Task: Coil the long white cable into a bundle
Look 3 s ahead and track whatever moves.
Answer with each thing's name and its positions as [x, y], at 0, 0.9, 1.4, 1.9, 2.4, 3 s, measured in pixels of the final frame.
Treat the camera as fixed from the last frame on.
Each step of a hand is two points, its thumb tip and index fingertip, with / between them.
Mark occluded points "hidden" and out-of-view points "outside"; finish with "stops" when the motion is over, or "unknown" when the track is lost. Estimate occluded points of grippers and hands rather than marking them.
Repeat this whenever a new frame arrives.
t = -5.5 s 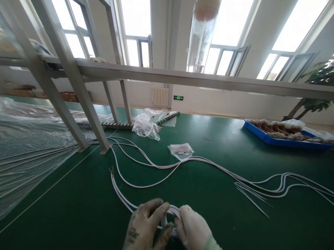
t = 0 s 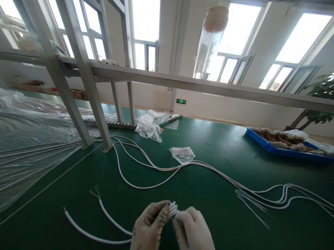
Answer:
coiled white cable: [172, 214] [176, 222] [177, 227] [180, 234] [179, 237] [175, 220]
left hand: [168, 205]/[169, 206] [176, 215]/[181, 210] [177, 217]/[181, 213] [178, 215]/[180, 218] [184, 231]/[186, 211] [175, 222]/[175, 198]
right hand: [172, 216]/[171, 224] [195, 206]/[181, 200] [183, 213]/[181, 215] [179, 217]/[178, 216] [180, 229]/[183, 229] [180, 215]/[181, 212]

